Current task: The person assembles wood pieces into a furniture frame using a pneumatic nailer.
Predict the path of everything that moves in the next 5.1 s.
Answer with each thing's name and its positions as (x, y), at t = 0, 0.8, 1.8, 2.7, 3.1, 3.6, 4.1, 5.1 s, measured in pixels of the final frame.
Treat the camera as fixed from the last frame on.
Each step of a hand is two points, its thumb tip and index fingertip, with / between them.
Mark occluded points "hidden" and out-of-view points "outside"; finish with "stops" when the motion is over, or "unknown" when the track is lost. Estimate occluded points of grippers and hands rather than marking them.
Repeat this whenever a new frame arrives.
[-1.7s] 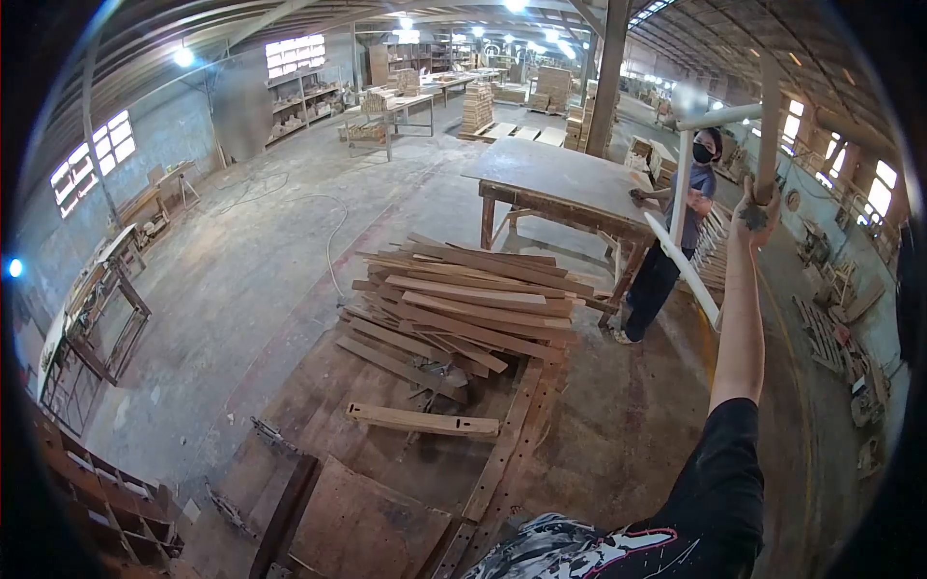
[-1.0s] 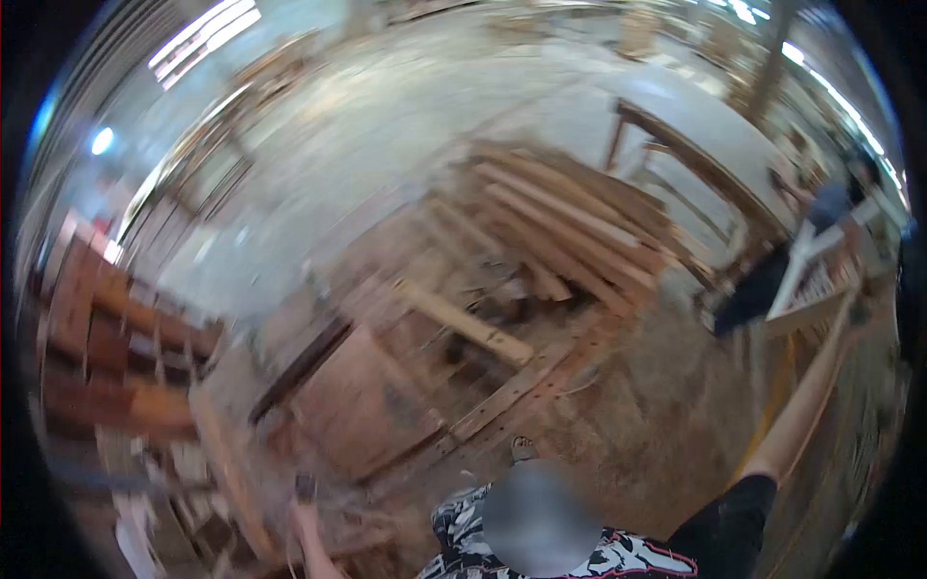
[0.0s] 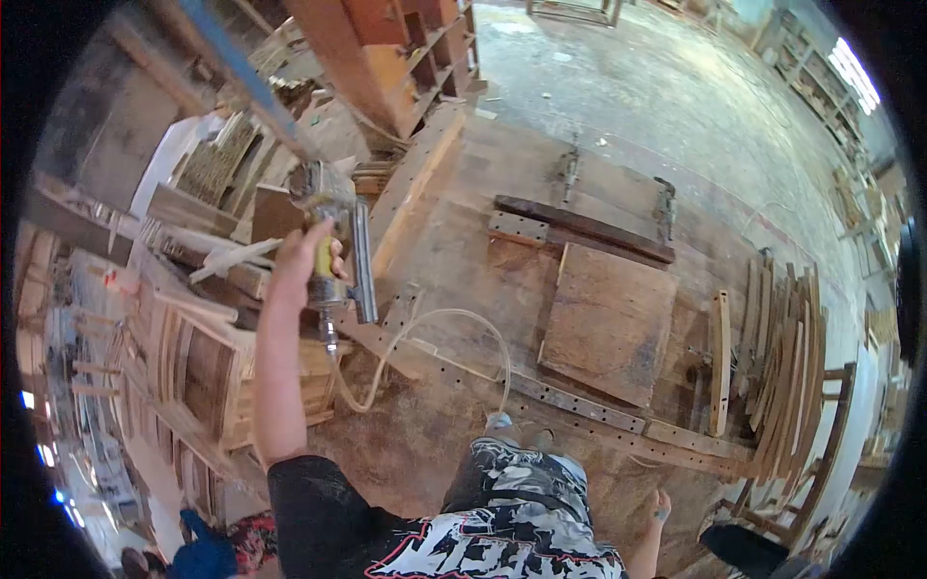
pneumatic nailer with yellow grip: (332, 243) (310, 332) (354, 295) stops
pale H-shaped wooden chair side frame: (164, 347) (164, 347) (164, 347) (146, 347) (133, 352) (333, 384) (663, 354) (570, 305)
left hand: (333, 222)/(332, 234) (316, 363)/(297, 340) (351, 345)/(333, 324) (165, 408)/(154, 412) (157, 423)/(143, 427) (257, 429)/(238, 404) (573, 405)/(569, 393) (565, 372)/(556, 384)
right hand: (655, 491)/(659, 490) (645, 468)/(651, 463) (571, 471)/(576, 464) (202, 307)/(209, 295) (206, 312)/(215, 296) (568, 419)/(621, 395) (787, 387)/(806, 360) (633, 247)/(626, 240)

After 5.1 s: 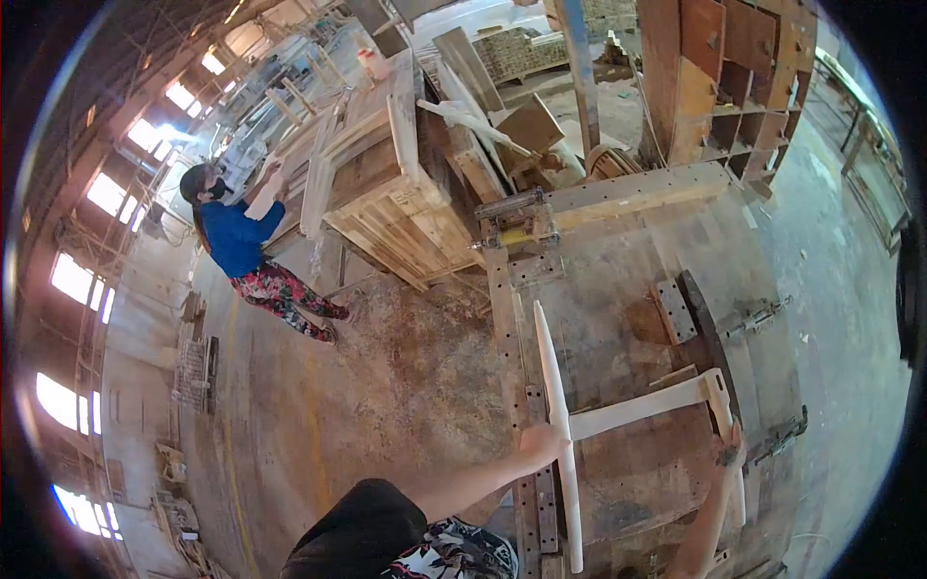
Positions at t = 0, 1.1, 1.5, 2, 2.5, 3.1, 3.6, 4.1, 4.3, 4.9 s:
pale H-shaped wooden chair side frame: (637, 408) (666, 376) (669, 378) (668, 376) (665, 376) (653, 371) (655, 366) stops
square brown plywood board: (645, 470) (645, 470) (643, 459) (646, 496) (643, 501) (646, 474) (641, 460) (640, 462) (640, 476) (646, 473)
left hand: (569, 443)/(554, 442) (618, 399)/(622, 373) (625, 397)/(629, 369) (628, 394)/(627, 373) (625, 390)/(622, 369) (613, 368)/(603, 358) (626, 374)/(615, 364) (627, 390)/(620, 364) (625, 389)/(619, 362) (629, 386)/(626, 357)
right hand: (729, 432)/(732, 421) (592, 565)/(606, 569) (635, 527)/(629, 534) (635, 564)/(624, 565) (627, 563)/(625, 569) (646, 538)/(650, 540) (649, 519)/(654, 525) (652, 523)/(650, 526) (652, 538)/(649, 541) (547, 463)/(560, 460)

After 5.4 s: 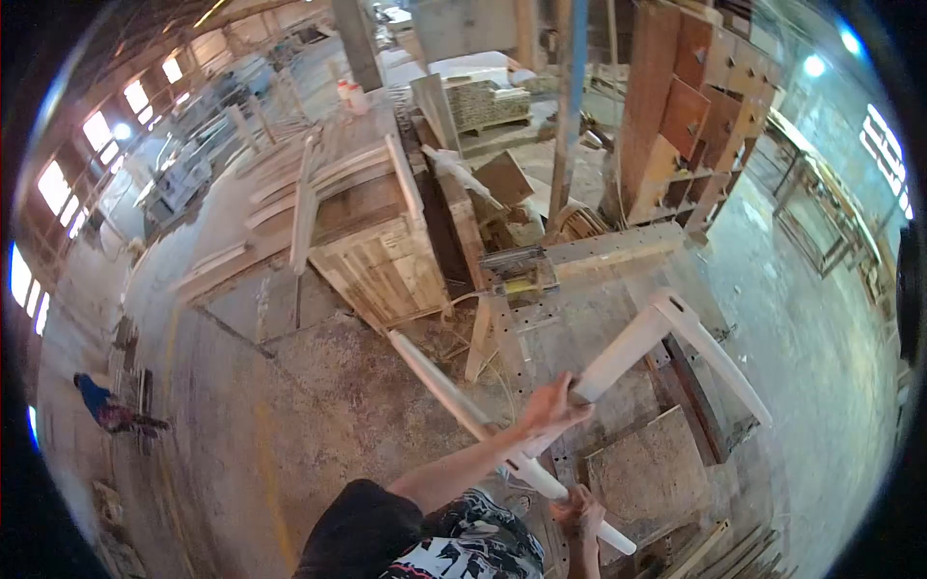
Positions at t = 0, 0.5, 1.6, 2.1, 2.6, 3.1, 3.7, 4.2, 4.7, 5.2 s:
pale H-shaped wooden chair side frame: (611, 365) (365, 355) (188, 300) (187, 263) (192, 232) (200, 231) stops
left hand: (590, 409)/(573, 384) (351, 403)/(335, 396) (198, 300)/(197, 308) (192, 257)/(192, 262) (192, 233)/(191, 238) (202, 236)/(201, 241) (220, 208)/(227, 205) (245, 182)/(256, 182) (238, 190)/(250, 188) (239, 199)/(245, 202)
right hand: (552, 503)/(567, 496) (428, 484)/(434, 474) (257, 288)/(253, 285) (235, 252)/(230, 246) (207, 238)/(204, 233) (208, 233)/(205, 229) (259, 241)/(263, 238) (282, 324)/(286, 323) (276, 298)/(280, 300) (316, 179)/(316, 173)

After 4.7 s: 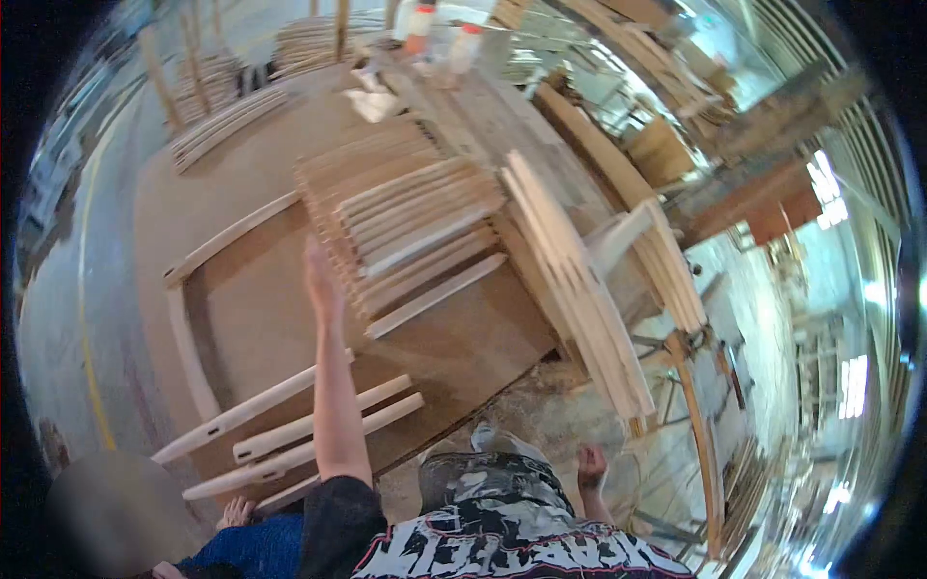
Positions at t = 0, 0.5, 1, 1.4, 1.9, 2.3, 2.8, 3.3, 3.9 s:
pale H-shaped wooden chair side frame: (620, 239) (620, 239) (619, 242) (635, 225) (594, 217) (576, 218) (549, 230) (560, 216) (773, 331)
left hand: (312, 247)/(331, 232) (410, 305)/(421, 306) (619, 317)/(597, 298) (622, 324)/(595, 307) (579, 351)/(542, 335) (561, 365)/(524, 352) (548, 384)/(505, 374) (552, 400)/(496, 390) (659, 434)/(641, 400)
right hand: (584, 451)/(584, 448) (693, 318)/(695, 310) (673, 267)/(681, 258) (707, 250)/(717, 238) (705, 228)/(718, 209) (708, 225)/(723, 205) (701, 221)/(718, 198) (709, 222)/(727, 201) (813, 393)/(830, 390)

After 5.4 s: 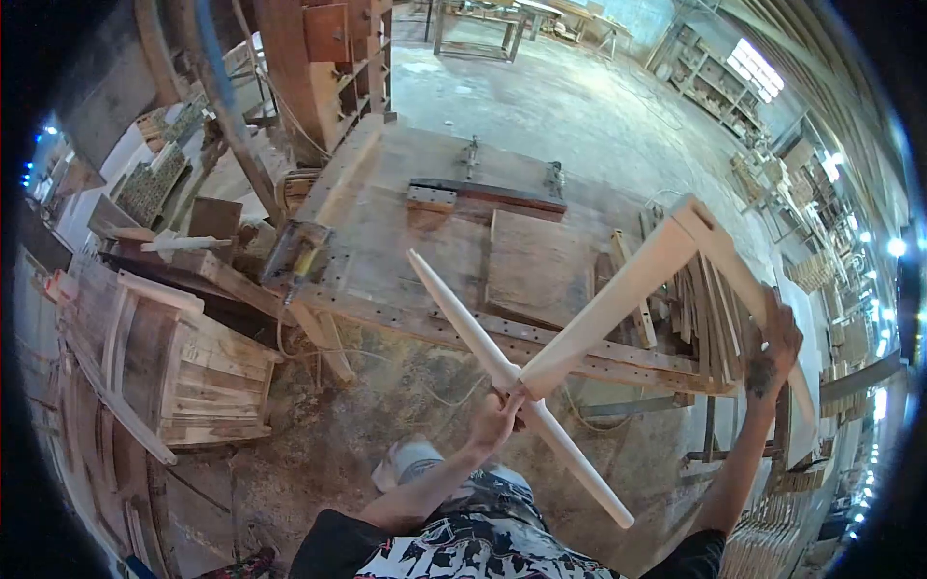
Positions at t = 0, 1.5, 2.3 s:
pale H-shaped wooden chair side frame: (611, 307) (468, 231) (462, 231)
square brown plywood board: (539, 269) (538, 257) (523, 255)
left hand: (522, 387)/(523, 390) (472, 249)/(457, 233) (458, 242)/(451, 240)
right hand: (766, 327)/(771, 285) (587, 268)/(595, 256) (587, 283)/(589, 272)

